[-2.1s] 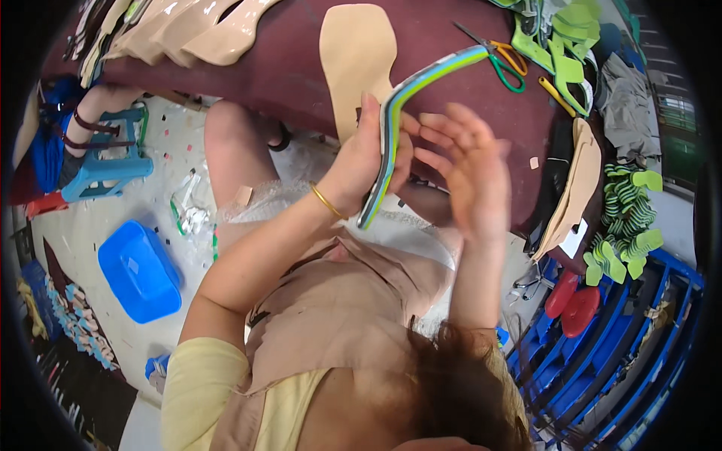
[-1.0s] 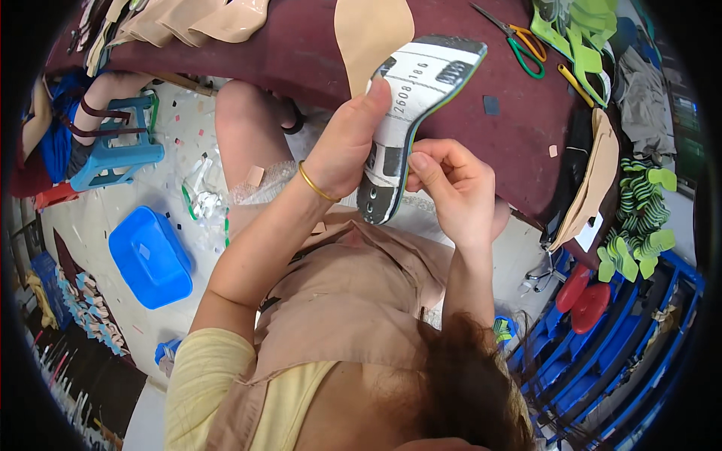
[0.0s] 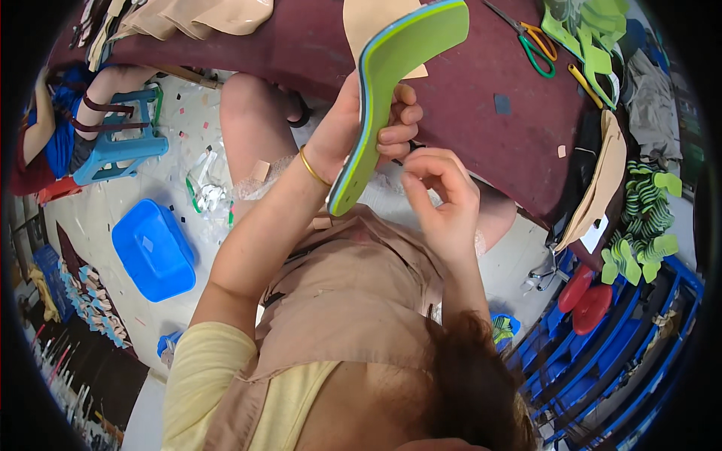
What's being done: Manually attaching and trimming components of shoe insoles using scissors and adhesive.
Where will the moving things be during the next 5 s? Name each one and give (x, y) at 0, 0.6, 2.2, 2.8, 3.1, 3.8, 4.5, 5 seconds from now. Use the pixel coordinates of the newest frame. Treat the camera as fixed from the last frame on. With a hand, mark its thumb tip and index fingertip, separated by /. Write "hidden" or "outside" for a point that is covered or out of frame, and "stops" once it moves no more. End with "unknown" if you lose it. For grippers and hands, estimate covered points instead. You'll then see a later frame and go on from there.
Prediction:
green curved insole with white printed underside: (381, 96) (386, 102) (375, 102) (373, 102) (374, 104) (368, 99) (355, 94) (321, 88)
left hand: (368, 63)/(414, 98) (371, 66)/(412, 115) (370, 78)/(394, 104) (370, 73)/(396, 103) (377, 77)/(403, 112) (375, 75)/(389, 95) (358, 66)/(376, 84) (309, 30)/(340, 52)
right hand: (412, 172)/(415, 163) (393, 155)/(419, 139) (375, 180)/(403, 170) (381, 151)/(400, 140) (390, 143)/(402, 137) (372, 174)/(378, 166) (369, 178)/(375, 172) (397, 199)/(406, 200)

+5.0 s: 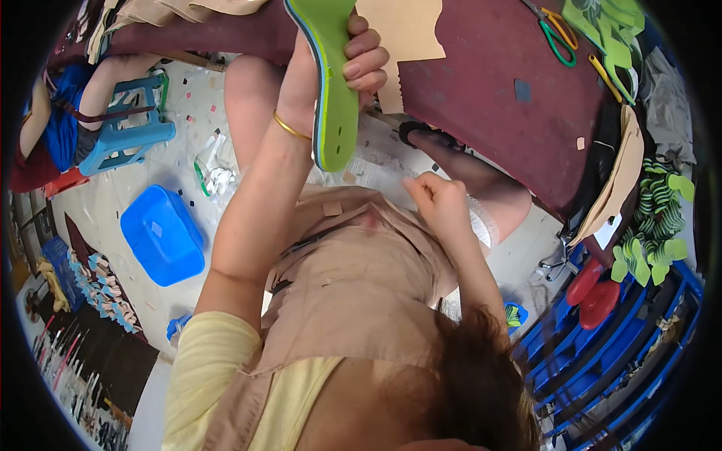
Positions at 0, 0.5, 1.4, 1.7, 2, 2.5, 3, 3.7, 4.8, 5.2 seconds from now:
green curved insole with white printed underside: (333, 68) (471, 123) (502, 132) (468, 115) (469, 111) (468, 106) (441, 115) (436, 121) (476, 50) (429, 53)
beige insole cover: (404, 32) (404, 32) (450, 34) (436, 43) (425, 55) (421, 58) (436, 91) (403, 114) (529, 113) (473, 83)
left hand: (320, 6)/(354, 29) (451, 61)/(451, 69) (436, 24)/(444, 21) (411, 47)/(464, 54) (400, 43)/(464, 53) (404, 50)/(465, 51) (430, 56)/(456, 59) (440, 44)/(458, 65) outside outside
right hand: (412, 185)/(421, 186) (478, 142)/(482, 122) (497, 172)/(493, 130) (472, 155)/(473, 115) (469, 154)/(472, 113) (468, 145)/(468, 109) (474, 145)/(475, 108) (450, 146)/(446, 104) (413, 92)/(427, 66) (394, 104)/(409, 87)

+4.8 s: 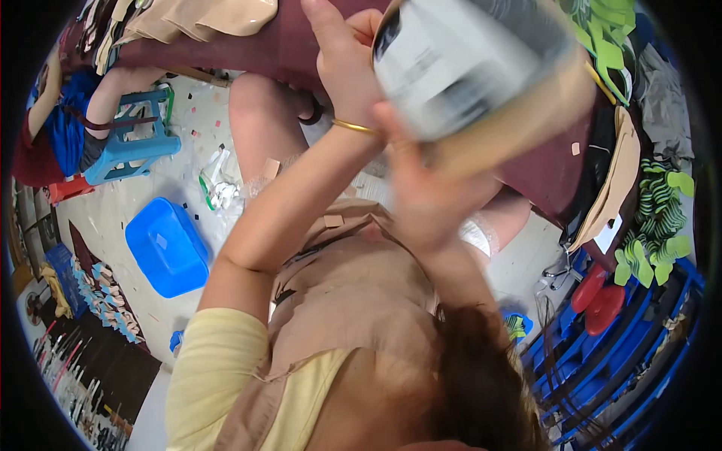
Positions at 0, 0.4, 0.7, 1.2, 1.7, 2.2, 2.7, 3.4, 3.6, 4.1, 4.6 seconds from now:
green curved insole with white printed underside: (457, 62) (415, 68) (424, 95) (352, 56) (386, 78) (405, 91) (384, 36) (430, 60) (458, 87) (405, 134) (383, 136)
beige insole cover: (508, 118) (455, 95) (424, 90) (339, 81) (379, 82) (394, 91) (384, 34) (431, 55) (469, 83) (401, 139) (379, 147)
left hand: (345, 8)/(392, 10) outside/(418, 11) (426, 71)/(443, 75) (387, 56)/(415, 66) (407, 121)/(431, 109) (404, 113)/(440, 94) (398, 32)/(409, 56) (438, 77)/(432, 56) (444, 93)/(439, 69) (430, 104)/(422, 101) (421, 95)/(415, 90)
right hand: (399, 106)/(410, 82) (384, 119)/(397, 101) (428, 128)/(426, 107) (411, 126)/(412, 86) (441, 85)/(437, 117) (466, 74)/(428, 94) (444, 98)/(449, 67) (475, 90)/(485, 92) (509, 103)/(512, 93) (455, 120)/(451, 123) (427, 107)/(427, 104)

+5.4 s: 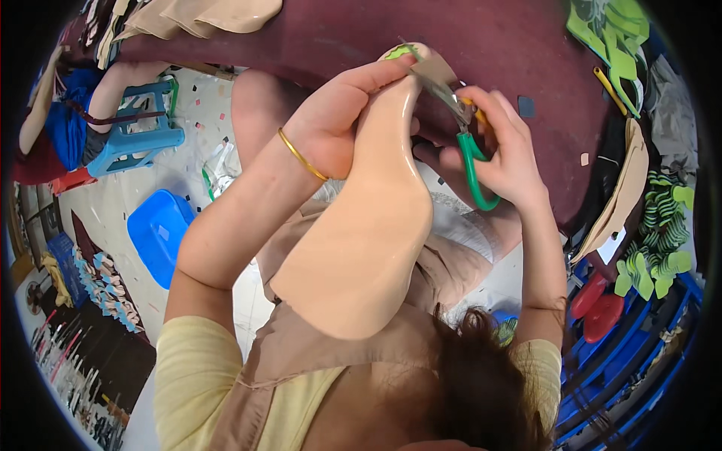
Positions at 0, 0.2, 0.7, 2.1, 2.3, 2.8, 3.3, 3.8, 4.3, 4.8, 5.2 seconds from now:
green curved insole with white printed underside: (372, 192) (374, 186) (402, 158) (411, 196) (416, 179) (423, 154) (387, 65) (386, 67) (386, 50) outside outside
beige insole cover: (372, 197) (374, 191) (402, 163) (411, 202) (401, 185) (413, 132) (387, 65) (375, 67) (386, 50) outside outside
green and orange handled scissors: (465, 126) (498, 98) (534, 42) (534, 42) (534, 42) (534, 42) (530, 29) (529, 57) (535, 16) (550, 40) (550, 40)
left hand: (406, 61)/(427, 79) (400, 61)/(421, 78) (410, 63)/(436, 72) (391, 74)/(460, 113) (399, 101)/(463, 157) (431, 138)/(455, 174) (463, 82)/(443, 50) (459, 78)/(445, 24) (356, 30)/(331, 18) outside (449, 230)/(476, 215)
right hand: (454, 158)/(463, 101) (508, 91)/(509, 66) (438, 125)/(437, 112) (431, 133)/(426, 70) (460, 125)/(434, 87) (475, 98)/(440, 102) (515, 53)/(539, 29) (565, 58)/(525, 61) (526, 17)/(550, 21) (331, 250)/(312, 240) (622, 166)/(631, 171)

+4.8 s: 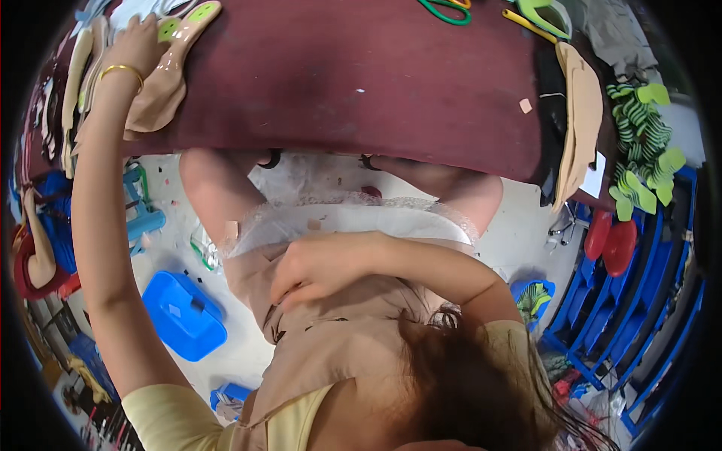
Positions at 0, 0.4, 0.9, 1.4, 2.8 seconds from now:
beige insole cover: (580, 118) (584, 105) (606, 130) (384, 173) (283, 41)
left hand: (168, 40)/(155, 20) (404, 230)/(426, 207) (418, 196)/(421, 183) (397, 156)/(405, 148) (234, 25)/(233, 26)
right hand: (291, 286)/(273, 282) (568, 94)/(581, 94) (610, 130)/(614, 133) (399, 185)/(425, 168) (580, 79)/(597, 82)

